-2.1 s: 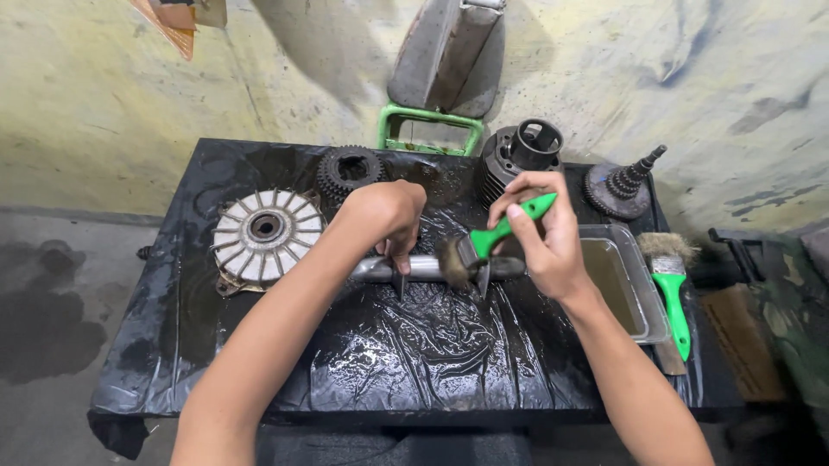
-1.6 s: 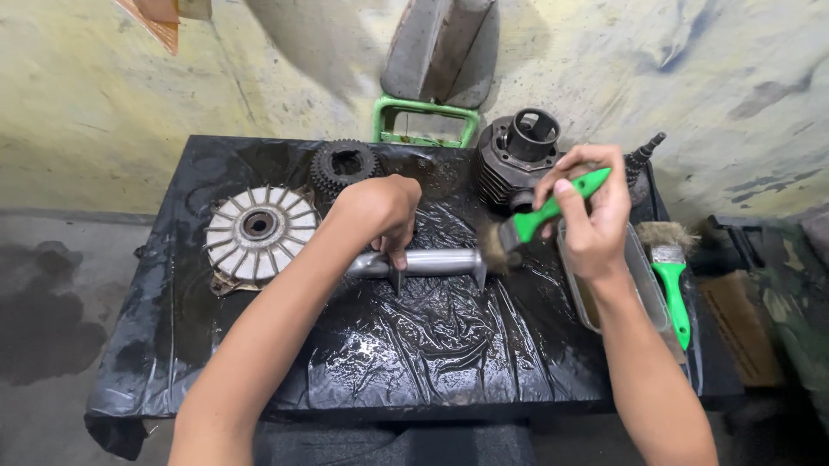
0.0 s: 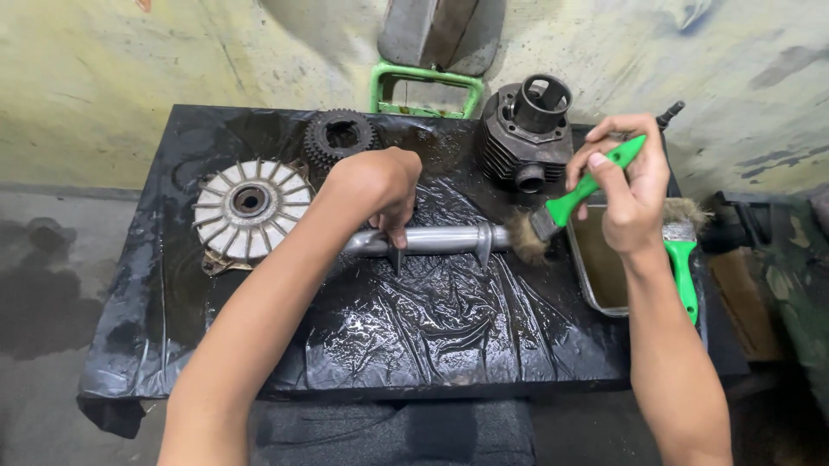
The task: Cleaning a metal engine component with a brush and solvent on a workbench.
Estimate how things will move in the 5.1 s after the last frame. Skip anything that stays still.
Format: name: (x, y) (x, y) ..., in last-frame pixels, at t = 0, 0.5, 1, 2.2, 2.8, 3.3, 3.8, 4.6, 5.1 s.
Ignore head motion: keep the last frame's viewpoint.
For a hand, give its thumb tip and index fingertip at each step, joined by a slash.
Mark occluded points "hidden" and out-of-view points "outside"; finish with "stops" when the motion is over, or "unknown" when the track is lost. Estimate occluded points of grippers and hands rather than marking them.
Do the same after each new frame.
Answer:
green-handled paintbrush: (571, 202) (567, 198) (570, 198) (568, 194) (560, 201) (562, 200) (572, 194) (556, 213) (544, 220)
right hand: (593, 151)/(594, 134) (590, 153)/(591, 137) (596, 150)/(596, 135) (599, 152)/(600, 135) (589, 155)/(591, 142) (592, 154)/(593, 141) (605, 151)/(608, 138) (578, 164)/(576, 151) (558, 175)/(551, 161)

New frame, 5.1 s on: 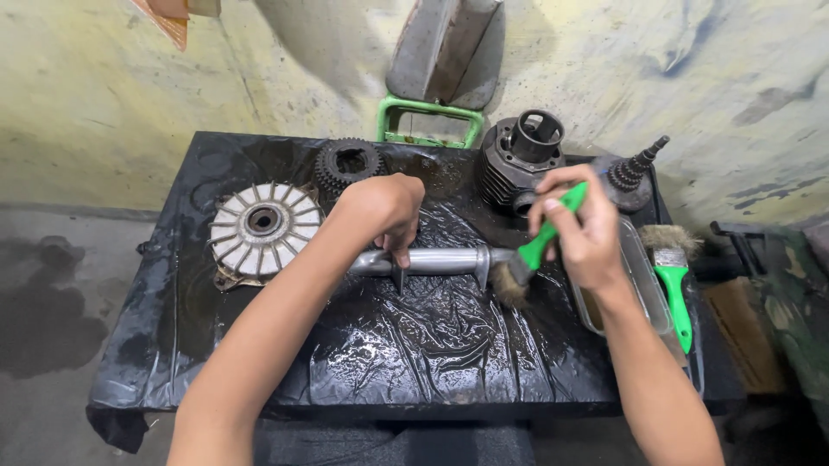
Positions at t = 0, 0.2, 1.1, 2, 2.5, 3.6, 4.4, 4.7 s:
green-handled paintbrush: (539, 242) (546, 235) (547, 235) (558, 222) (557, 225) (554, 230) (554, 221) (553, 223)
right hand: (550, 200)/(544, 188) (565, 192)/(563, 178) (564, 190)/(566, 180) (589, 179)/(592, 173) (588, 182)/(590, 172) (579, 185)/(581, 173) stops

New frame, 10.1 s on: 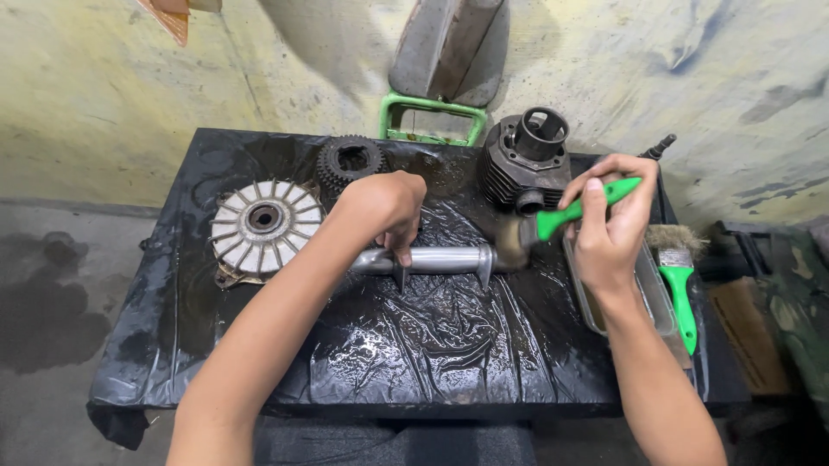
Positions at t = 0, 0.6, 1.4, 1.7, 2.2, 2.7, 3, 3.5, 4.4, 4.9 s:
green-handled paintbrush: (563, 216) (565, 217) (563, 226) (567, 220) (564, 225) (558, 233) (564, 226) (560, 232) (571, 228) (563, 233)
right hand: (600, 177)/(602, 169) (598, 179)/(602, 167) (595, 182)/(598, 171) (599, 180)/(603, 168) (593, 180)/(596, 171) (579, 183)/(578, 176) (592, 180)/(594, 172) (585, 183)/(583, 174) (588, 177)/(582, 171) (573, 186)/(564, 176)

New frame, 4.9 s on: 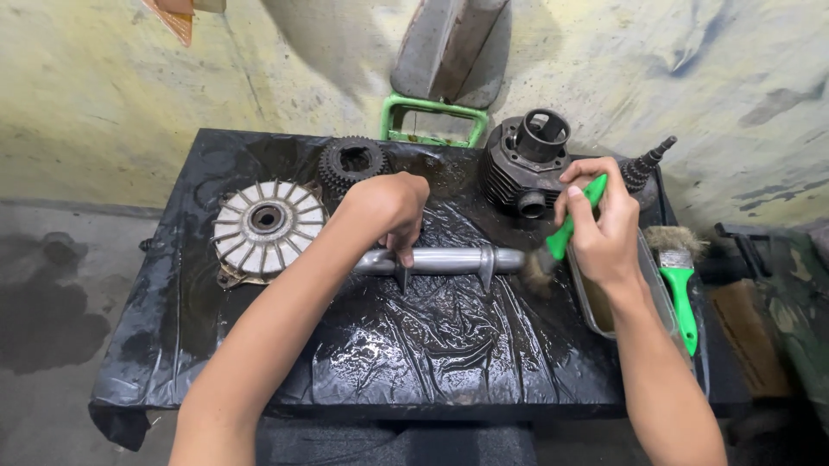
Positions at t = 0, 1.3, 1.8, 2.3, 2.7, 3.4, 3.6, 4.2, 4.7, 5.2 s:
green-handled paintbrush: (565, 233) (581, 216) (580, 213) (573, 213) (569, 218) (562, 223) (563, 224) (564, 225) (561, 228) (568, 218)
right hand: (574, 187)/(566, 177) (605, 176)/(608, 162) (611, 174)/(614, 158) (605, 172)/(608, 158) (591, 177)/(591, 162) (579, 182)/(575, 169) (584, 185)/(582, 171) (584, 187)/(581, 176) (582, 189)/(577, 179) (590, 180)/(588, 171)

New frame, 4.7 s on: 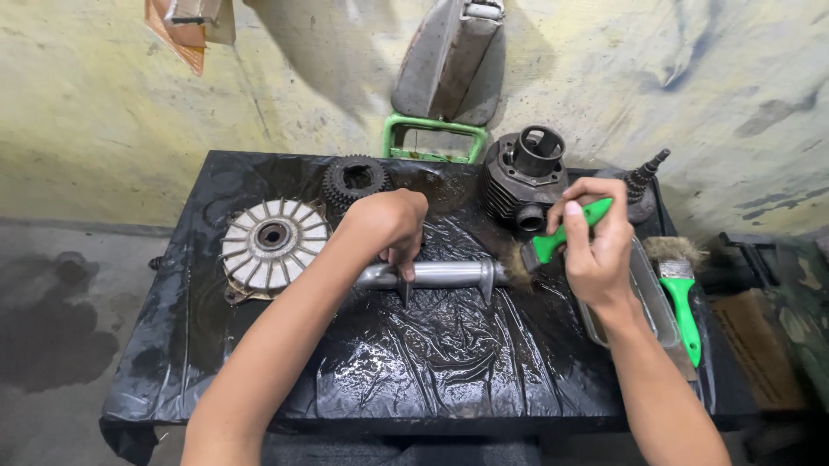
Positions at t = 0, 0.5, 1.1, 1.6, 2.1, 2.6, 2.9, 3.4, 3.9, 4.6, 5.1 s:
green-handled paintbrush: (557, 239) (564, 230) (567, 232) (478, 255) (502, 246) (537, 220) (549, 222) (557, 223) (570, 219) (554, 255) (505, 245)
silver metal pipe with two brackets: (442, 274) (442, 274) (442, 274) (442, 274) (442, 274) (442, 274) (445, 274) (444, 274) (439, 254) stops
rusty metal plate: hidden hidden hidden hidden hidden hidden (390, 226) (390, 226) (395, 225) (400, 223) (380, 153)
left hand: (408, 282)/(400, 263) (407, 282)/(400, 262) (407, 281)/(400, 261) (409, 282)/(400, 262) (408, 280)/(401, 261) (407, 281)/(400, 262) (444, 291)/(435, 265) (453, 266)/(463, 252) (425, 235)/(426, 216) (395, 243)/(395, 206) (378, 194)/(375, 123)
right hand: (576, 201)/(571, 192) (584, 193)/(582, 184) (595, 194)/(595, 185) (495, 235)/(494, 216) (528, 220)/(529, 214) (553, 205)/(555, 199) (567, 208)/(571, 202) (579, 208)/(583, 205) (596, 202)/(596, 200) (497, 255)/(479, 242) (441, 272)/(430, 236)

